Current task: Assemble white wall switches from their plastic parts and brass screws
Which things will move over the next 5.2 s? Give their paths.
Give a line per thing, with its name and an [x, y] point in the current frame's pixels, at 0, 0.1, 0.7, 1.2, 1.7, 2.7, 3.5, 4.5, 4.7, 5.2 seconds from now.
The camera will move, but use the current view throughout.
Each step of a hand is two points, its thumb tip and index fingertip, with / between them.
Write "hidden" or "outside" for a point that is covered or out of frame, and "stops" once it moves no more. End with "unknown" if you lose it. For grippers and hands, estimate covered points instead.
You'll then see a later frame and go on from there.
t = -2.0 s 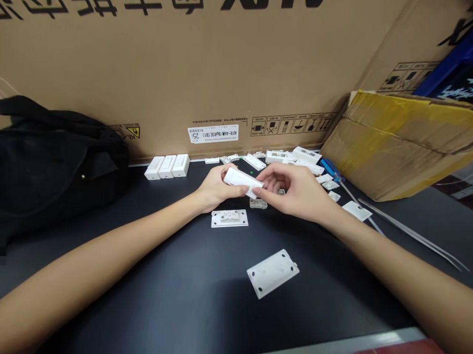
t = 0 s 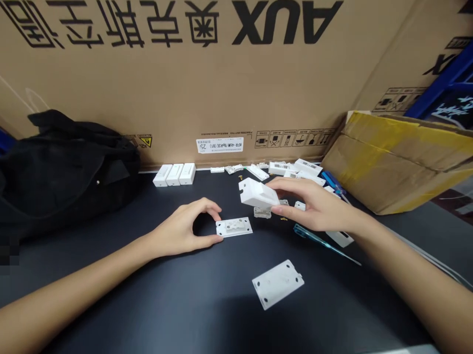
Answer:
white switch housing with green indicator: [259, 194] [257, 199] [239, 217] [235, 221] [232, 219] [232, 219] [234, 221] [270, 219] [264, 214] [240, 240]
left hand: [221, 238]/[221, 216] [220, 236]/[218, 212] [218, 238]/[210, 209] [220, 242]/[220, 210] [221, 232]/[219, 213] [221, 224]/[220, 207] [223, 228]/[221, 210] [258, 319]/[261, 286] [256, 305]/[262, 277] [246, 256]/[249, 230]
right hand: [271, 208]/[262, 198] [269, 212]/[259, 201] [252, 230]/[241, 219] [248, 233]/[241, 226] [242, 234]/[248, 222] [231, 234]/[257, 225] [234, 233]/[260, 232] [277, 222]/[267, 212] [268, 229]/[268, 218] [251, 242]/[246, 231]

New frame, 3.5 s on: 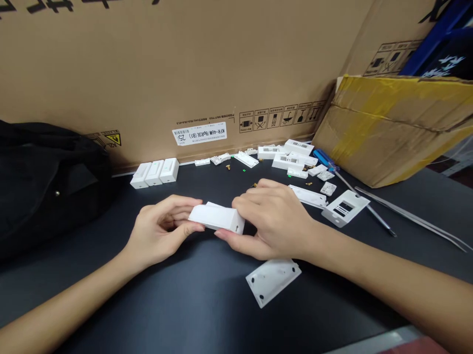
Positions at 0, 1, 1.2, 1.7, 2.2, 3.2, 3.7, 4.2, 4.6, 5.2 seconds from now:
white switch housing with green indicator: [217, 217] [259, 208] [252, 204] [227, 236] [184, 196] [226, 231] [225, 227] [200, 206] [197, 197] [184, 166]
left hand: [206, 227]/[203, 207] [253, 322]/[253, 285] [248, 306]/[253, 275] [233, 255]/[233, 226] [185, 202]/[170, 195] [221, 250]/[216, 232] [222, 244]/[219, 222] [198, 200]/[201, 188] [197, 198]/[199, 182] [197, 183]/[192, 171]
right hand: [216, 232]/[247, 225] [267, 212]/[255, 202] [257, 220]/[256, 209] [240, 237]/[233, 226] [256, 186]/[254, 178] [241, 228]/[229, 217] [236, 233]/[231, 220] [238, 221]/[229, 202] [242, 215]/[237, 201] [259, 183]/[258, 180]

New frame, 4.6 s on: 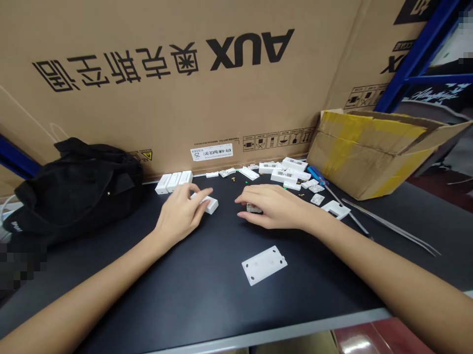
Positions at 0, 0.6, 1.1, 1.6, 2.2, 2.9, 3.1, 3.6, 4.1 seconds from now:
white switch housing with green indicator: [206, 203] [197, 178] [193, 179] stops
flat white back plate: [264, 265] [264, 265] [264, 265] [264, 265] [264, 265] [246, 206] [248, 203] [246, 204] [244, 205]
white switch housing with open slots: [284, 178] [284, 178] [284, 178] [284, 178] [283, 178] [270, 202] [255, 223] [244, 206] [220, 190]
small white terminal base: hidden hidden [268, 198] [268, 198] [268, 198] [268, 198] [268, 198] [267, 198] [256, 229]
small white terminal block: [253, 208] [253, 208] [253, 208] [253, 208] [253, 208] [243, 193] stops
left hand: [207, 202]/[209, 190] [207, 191]/[204, 182] [223, 181]/[219, 172] [233, 180]/[231, 176] [261, 252]/[272, 233] [243, 207]/[248, 208] [243, 205]/[246, 204] [241, 217]/[235, 212] [222, 193]/[216, 195]
right hand: [241, 214]/[238, 205] [255, 191]/[255, 189] [270, 187]/[268, 189] [285, 194]/[284, 190] [287, 187]/[289, 184] [273, 198]/[278, 202] [264, 227]/[269, 226] [275, 200]/[273, 196] [265, 230]/[265, 224]

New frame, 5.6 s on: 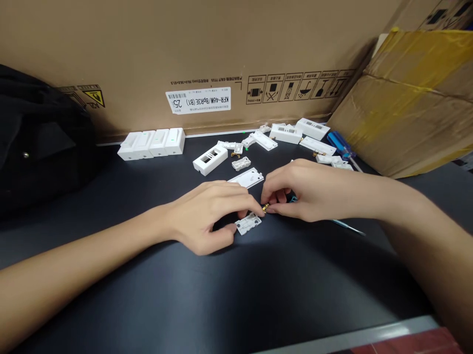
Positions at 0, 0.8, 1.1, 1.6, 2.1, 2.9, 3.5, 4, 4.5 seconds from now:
small white terminal base: [248, 223] [258, 230] [257, 230] [257, 229] [254, 230] [251, 233] [251, 237] [255, 235] [257, 241]
small brass screw terminal: [265, 207] [264, 221] [260, 221] [263, 219] [261, 226] [257, 233] [258, 233] [256, 233] [253, 236]
left hand: [232, 228]/[260, 221] [256, 256]/[252, 223] [251, 242]/[250, 223] [247, 239]/[251, 230] [257, 259]/[250, 222] [258, 257]/[246, 225] [249, 244]/[251, 242] [250, 237]/[257, 233] [243, 236]/[258, 230]
right hand: [277, 206]/[269, 215] [273, 221]/[270, 228] [271, 219]/[266, 230] [275, 217]/[267, 229] [271, 227]/[264, 236] [271, 233]/[265, 245] [274, 230]/[270, 246] [274, 175]/[270, 178] [257, 157]/[241, 163]

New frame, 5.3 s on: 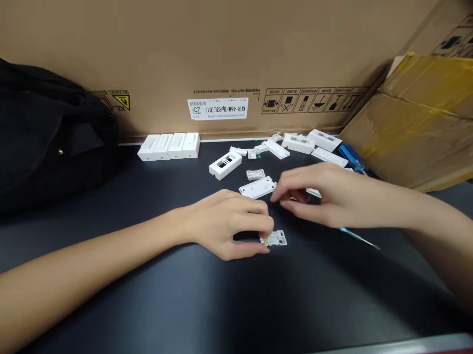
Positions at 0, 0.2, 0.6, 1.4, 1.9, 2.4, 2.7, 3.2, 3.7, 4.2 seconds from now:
small white terminal cover: [252, 154] [252, 154] [252, 154] [252, 154] [252, 154] [252, 154] [252, 154] [257, 161] [286, 180] [276, 214]
small brass screw terminal: [265, 241] [267, 241] [266, 241] [266, 240] [266, 241] [274, 249] [281, 253] [286, 245] [283, 239] [285, 244]
small brass screw terminal: hidden [284, 222] [278, 238] [280, 235] [280, 236] [273, 234] [270, 234] [266, 243] [265, 246] [267, 251]
left hand: [268, 251]/[260, 240] [270, 247]/[260, 243] [267, 245]/[262, 242] [267, 245]/[273, 243] [267, 245]/[274, 245] [264, 228]/[279, 230] [262, 237]/[272, 230] [265, 249]/[263, 235] [264, 253]/[259, 236] [263, 259]/[259, 241]
right hand: [291, 205]/[285, 209] [297, 228]/[293, 234] [291, 234]/[289, 245] [299, 235]/[286, 248] [306, 245]/[299, 259] [277, 169]/[265, 170] [269, 166]/[261, 170] [266, 165]/[263, 166] [295, 186]/[286, 180] [294, 205]/[284, 200]

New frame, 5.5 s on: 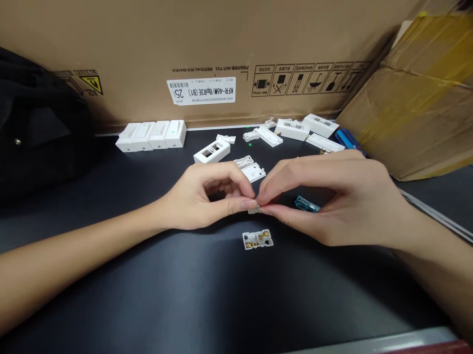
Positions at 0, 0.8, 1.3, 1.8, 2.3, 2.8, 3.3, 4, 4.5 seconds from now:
small brass contact piece: [259, 206] [255, 206] [257, 209] [259, 237] [256, 235] hidden hidden [259, 238] [258, 239]
left hand: [259, 206]/[249, 202] [255, 210]/[245, 206] [253, 216]/[249, 206] [246, 252]/[251, 240] [245, 248]/[252, 245] [245, 249]/[253, 245] [246, 247]/[255, 245] [249, 248]/[254, 245] [250, 250]/[253, 246]
right hand: [268, 203]/[267, 213] [265, 206]/[259, 215] [273, 204]/[270, 217] [278, 239]/[271, 249] [274, 237]/[267, 247] unknown

